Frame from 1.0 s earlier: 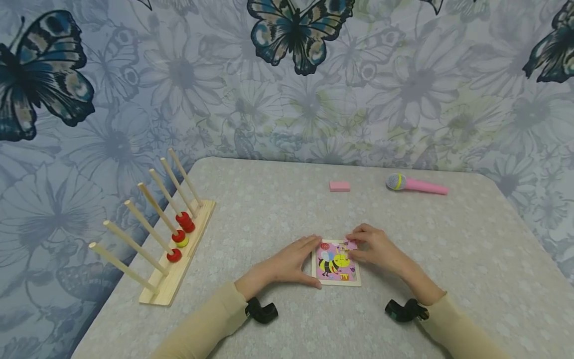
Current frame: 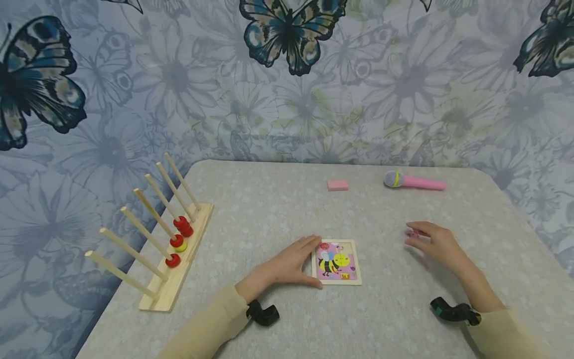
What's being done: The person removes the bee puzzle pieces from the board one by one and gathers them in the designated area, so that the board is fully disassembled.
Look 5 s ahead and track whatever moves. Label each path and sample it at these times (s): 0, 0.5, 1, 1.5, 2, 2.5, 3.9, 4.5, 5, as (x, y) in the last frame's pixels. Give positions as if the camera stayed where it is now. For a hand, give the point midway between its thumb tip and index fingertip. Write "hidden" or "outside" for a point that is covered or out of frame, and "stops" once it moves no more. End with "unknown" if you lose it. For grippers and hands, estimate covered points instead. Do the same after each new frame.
yellow bee-face puzzle piece: (344, 260) (344, 260) (345, 259) (344, 259) (353, 256) (415, 258) stops
right hand: (396, 234) (340, 260) (337, 260) (337, 259) (348, 256) (409, 258) (339, 270) stops

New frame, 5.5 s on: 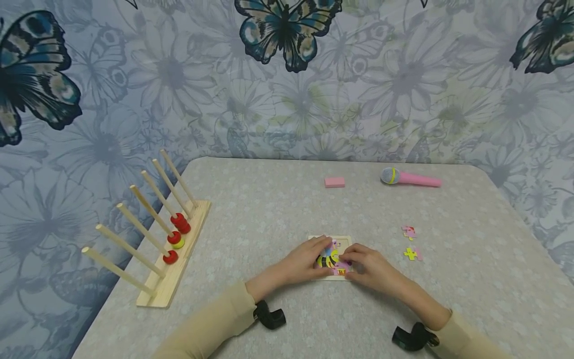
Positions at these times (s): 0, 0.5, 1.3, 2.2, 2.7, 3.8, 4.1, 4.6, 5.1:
pink puzzle corner piece with honey pot: (343, 269) (343, 270) (422, 279) stops
pink puzzle edge piece with wing tip: (335, 243) (335, 243) (335, 243) (330, 244) (331, 242) (381, 232) stops
right hand: (334, 267) (335, 267) (412, 277) (326, 246) (322, 243) (374, 230) (336, 248) (320, 255) (319, 255)

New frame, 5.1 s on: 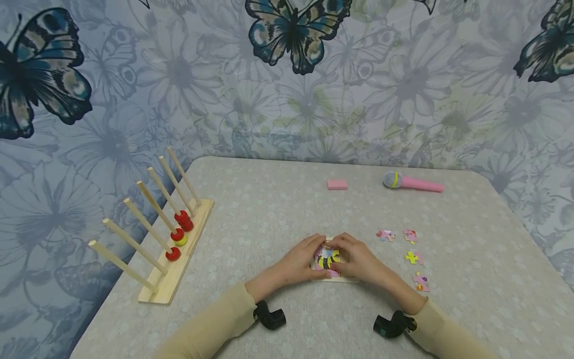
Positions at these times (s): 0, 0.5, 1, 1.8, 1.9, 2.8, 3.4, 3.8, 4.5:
striped bee-body puzzle piece with blue wing: (332, 256) (335, 255) (336, 257) (335, 257) (334, 257) (387, 255) stops
left hand: (321, 255) (321, 255) (321, 253) (316, 245) (316, 246) (316, 245) (318, 249) stops
right hand: (321, 256) (327, 254) (326, 256) (322, 257) (322, 258) (374, 255) (354, 256) (329, 269) (329, 269)

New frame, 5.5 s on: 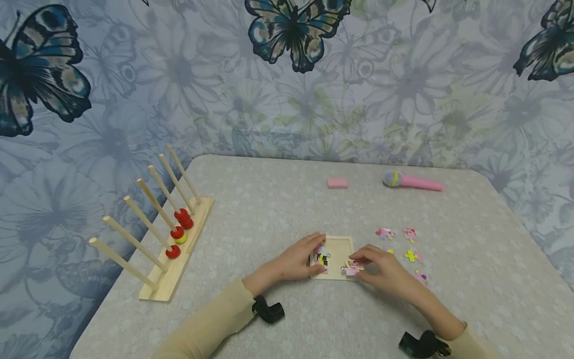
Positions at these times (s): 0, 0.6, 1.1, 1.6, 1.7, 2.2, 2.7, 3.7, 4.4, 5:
pink puzzle edge piece with bee legs: (352, 269) (389, 280) hidden hidden hidden hidden hidden (386, 282) stops
pink puzzle corner piece with red heart: (321, 245) (321, 245) (319, 244) (318, 243) (319, 243) (319, 244) (319, 244) (355, 231) (360, 230) (363, 230)
right hand: (346, 267) (376, 269) (317, 243) (314, 246) (314, 247) (314, 245) (313, 246) (349, 232) (340, 237) (316, 258)

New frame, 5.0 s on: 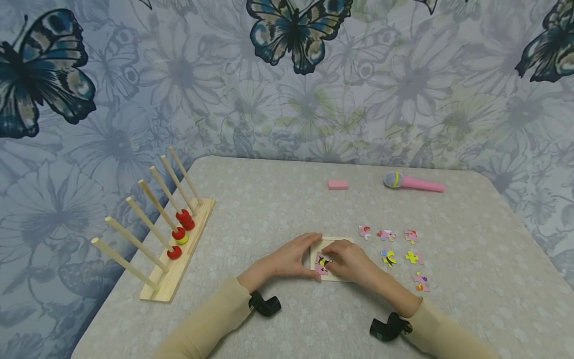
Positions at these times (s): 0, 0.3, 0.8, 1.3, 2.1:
pink puzzle edge piece with bee tail: (323, 259) (331, 251) (367, 253) stops
right hand: (317, 259) (326, 250) (360, 252) (330, 252) (317, 266)

